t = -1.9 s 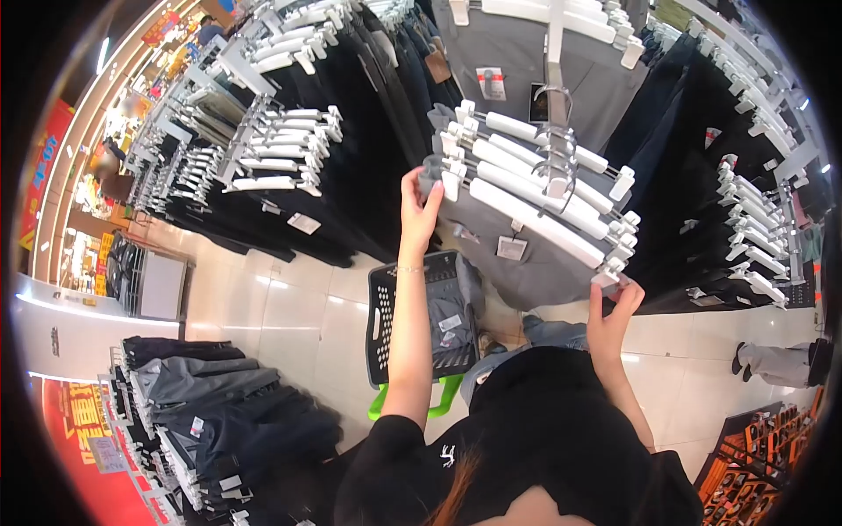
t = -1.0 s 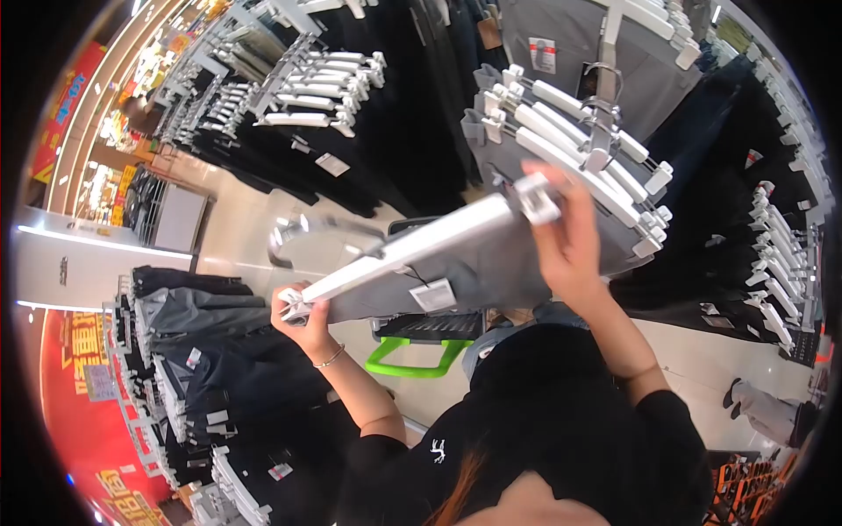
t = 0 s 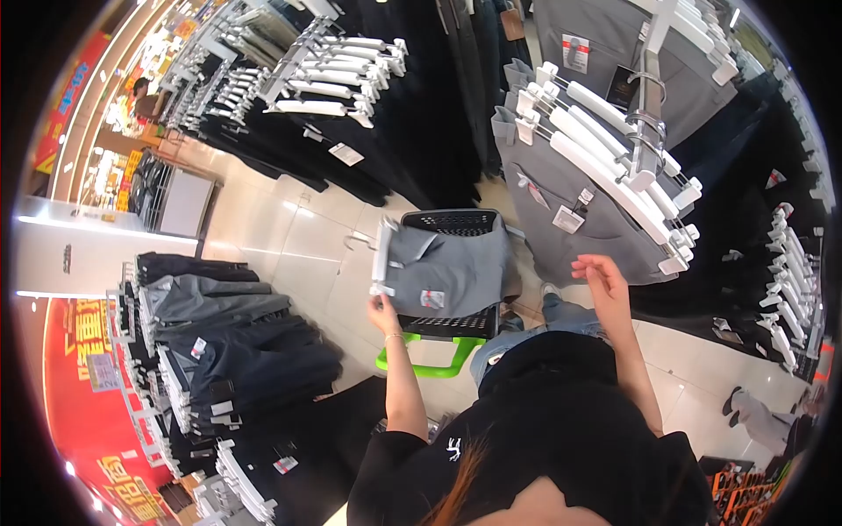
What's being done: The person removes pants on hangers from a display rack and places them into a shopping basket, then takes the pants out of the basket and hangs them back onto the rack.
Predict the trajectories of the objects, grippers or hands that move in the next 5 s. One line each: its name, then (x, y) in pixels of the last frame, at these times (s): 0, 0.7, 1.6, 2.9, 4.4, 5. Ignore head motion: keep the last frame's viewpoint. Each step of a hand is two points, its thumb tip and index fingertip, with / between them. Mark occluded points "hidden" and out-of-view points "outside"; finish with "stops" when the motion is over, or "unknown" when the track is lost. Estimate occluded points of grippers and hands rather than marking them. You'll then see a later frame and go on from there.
gray pants on white hanger: (441, 267) (500, 265) (500, 265) hidden hidden hidden
gray pants on white hanger: (579, 213) (579, 213) (592, 220) (485, 305) (592, 284) (592, 284)
gray pants on white hanger: (608, 163) (608, 163) (608, 163) (608, 163) (608, 163) (626, 211)
left hand: (382, 293)/(378, 295) (488, 184)/(485, 168) (520, 145)/(503, 133) (321, 362)/(303, 352) (485, 183)/(480, 169) (521, 131)/(508, 119)
right hand: (592, 269)/(583, 259) (663, 286)/(682, 254) (661, 292)/(663, 279) (455, 183)/(448, 155) (663, 263)/(678, 255) (657, 274)/(673, 264)

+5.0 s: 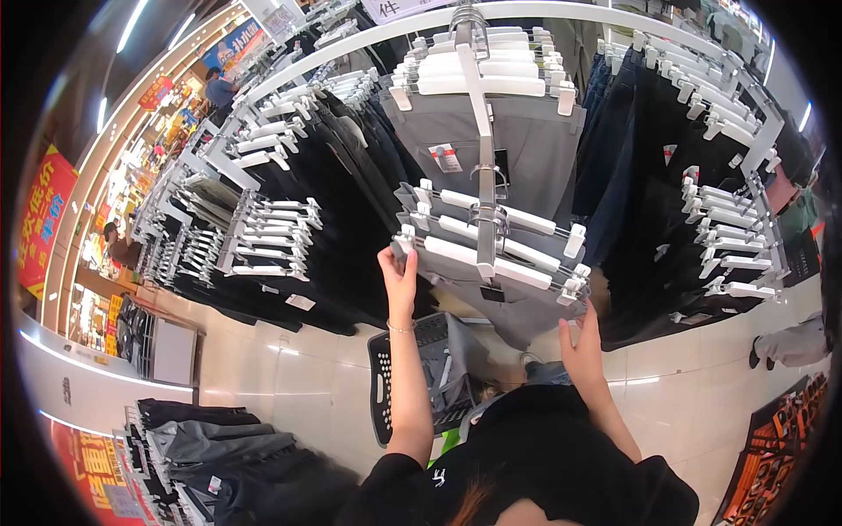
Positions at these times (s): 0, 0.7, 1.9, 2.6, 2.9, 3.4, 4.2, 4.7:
gray pants on white hanger: (489, 295) (486, 356) (379, 368) (441, 372) (441, 372) (441, 372) (441, 372) hidden
gray pants on white hanger: (500, 247) (500, 247) (500, 247) (500, 247) (500, 247) (495, 292) (470, 368) (327, 453)
left hand: (413, 254)/(402, 247) (386, 380)/(370, 348) (308, 413)/(311, 406) (406, 386)/(408, 386) (399, 278)/(398, 265) (425, 226)/(427, 228) (381, 358)/(385, 339) (303, 491)/(301, 468)
right hand: (567, 320)/(582, 303) (617, 337)/(619, 323) (503, 340)/(496, 330) (583, 315)/(591, 298) (569, 307)/(579, 294) (573, 316)/(573, 307) (635, 307)/(624, 294) (410, 317)/(402, 305)

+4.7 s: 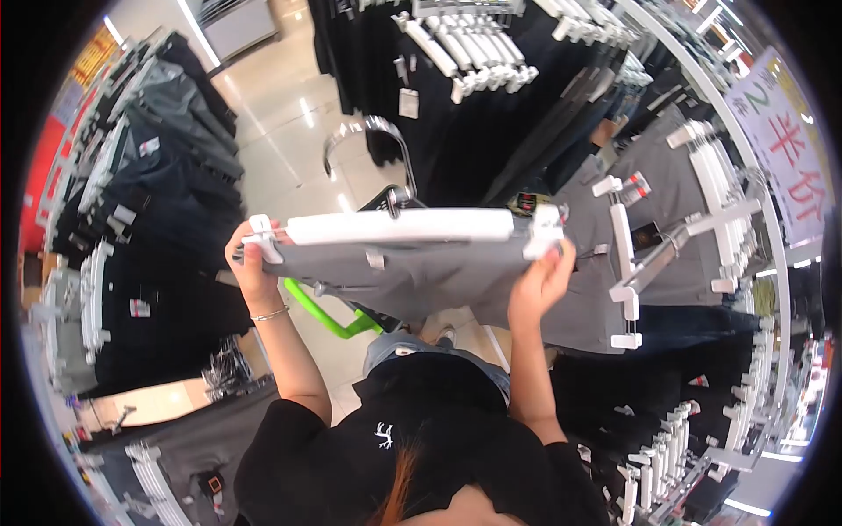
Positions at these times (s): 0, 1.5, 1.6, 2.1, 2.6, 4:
gray pants on white hanger: (579, 276) (576, 293) (575, 296) (557, 312) (469, 299) (398, 264)
left hand: (250, 249)/(267, 222) (583, 195)/(574, 182) (575, 201)/(566, 192) (539, 228)/(544, 220) (383, 266)/(384, 253) (350, 273)/(353, 278)
right hand: (552, 248)/(552, 232) (629, 359)/(631, 352) (633, 360)/(634, 352) (630, 387)/(637, 374) (566, 328)/(570, 314) (488, 318)/(485, 311)

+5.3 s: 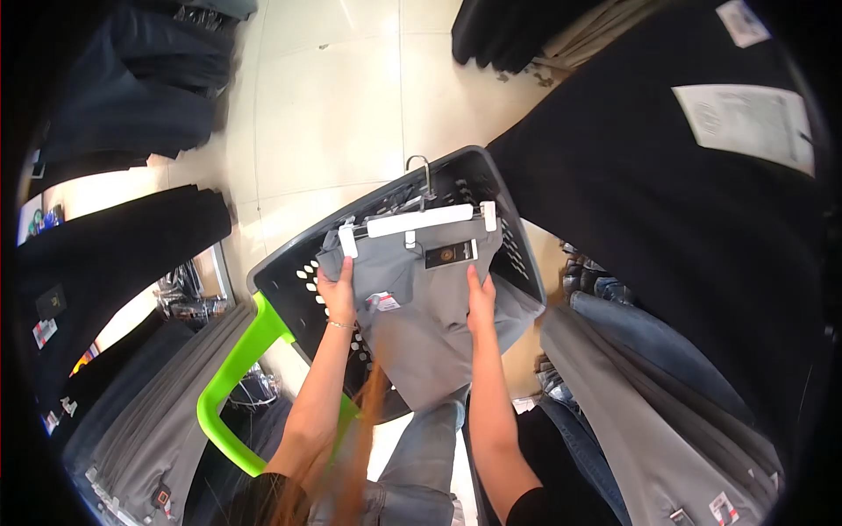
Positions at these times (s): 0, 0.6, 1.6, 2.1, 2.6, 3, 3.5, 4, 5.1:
gray pants on white hanger: (418, 296) (429, 329) (453, 333) (468, 331) (479, 321) (505, 456) outside outside outside
left hand: (349, 259)/(334, 254) (340, 262)/(338, 252) (393, 283)/(399, 282) (406, 270)/(405, 268) (416, 254)/(421, 252) (410, 379)/(408, 342) outside outside outside
right hand: (471, 269)/(473, 262) (511, 340)/(513, 320) (544, 338)/(543, 319) (565, 333)/(563, 319) (564, 331)/(568, 311) (582, 517)/(598, 481) outside outside outside

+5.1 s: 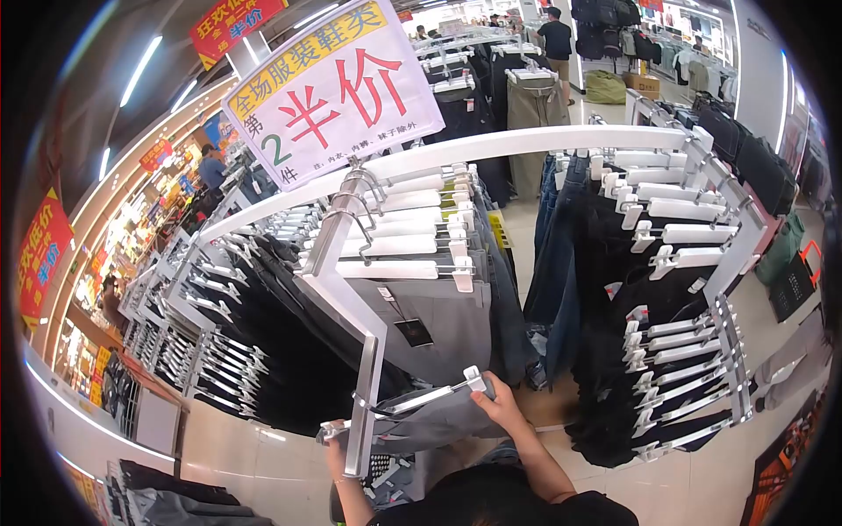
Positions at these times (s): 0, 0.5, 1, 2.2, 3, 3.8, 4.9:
gray pants on white hanger: (421, 421) (416, 417) (417, 411) (430, 393) (422, 397) (409, 395) (408, 389)
left hand: (328, 435)/(340, 422) (319, 408)/(330, 404) (321, 397)/(330, 394) (335, 365)/(347, 365) (331, 365)/(341, 366) (333, 360)/(345, 357) (397, 504)/(406, 508)
right hand: (471, 394)/(474, 382) (470, 387)/(473, 373) (469, 384)/(469, 372) (475, 370)/(477, 358) (473, 367)/(474, 358) (475, 365)/(481, 356) (458, 490)/(464, 485)

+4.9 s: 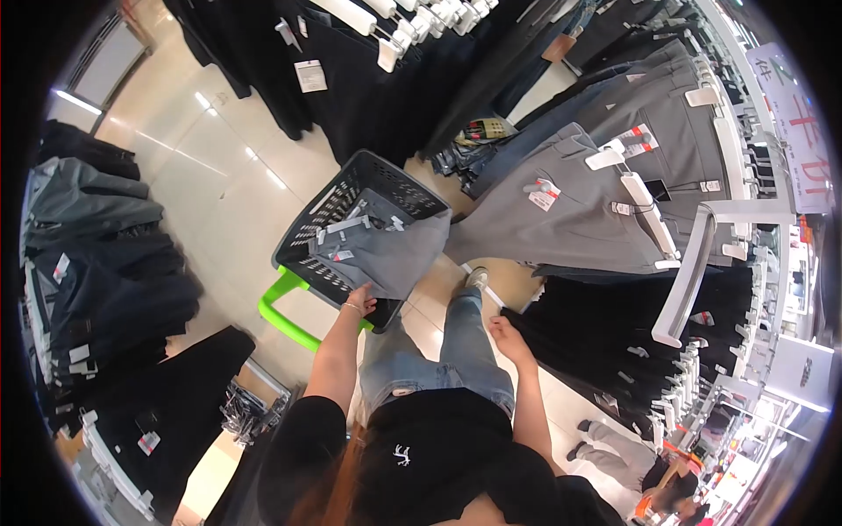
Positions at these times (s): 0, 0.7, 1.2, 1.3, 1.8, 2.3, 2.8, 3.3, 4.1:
gray pants on white hanger: (388, 250) (392, 248) (393, 251) (393, 258) (415, 353) (482, 319) (513, 357) (562, 371) (607, 312)
left hand: (368, 281)/(368, 289) (382, 277)/(383, 279) (404, 284)/(405, 288) (412, 296)/(410, 293) (471, 436)/(457, 425) (392, 372)/(385, 355) (399, 370)/(391, 294) (473, 332)/(472, 293) (559, 222)/(548, 205)
right hand: (490, 327)/(491, 323) (466, 357)/(470, 352) (459, 314)/(461, 305) (465, 292)/(467, 284) (434, 276)/(436, 280) (552, 323)/(527, 301) (583, 385)/(578, 351) (619, 419)/(615, 393) (656, 346)/(655, 329)

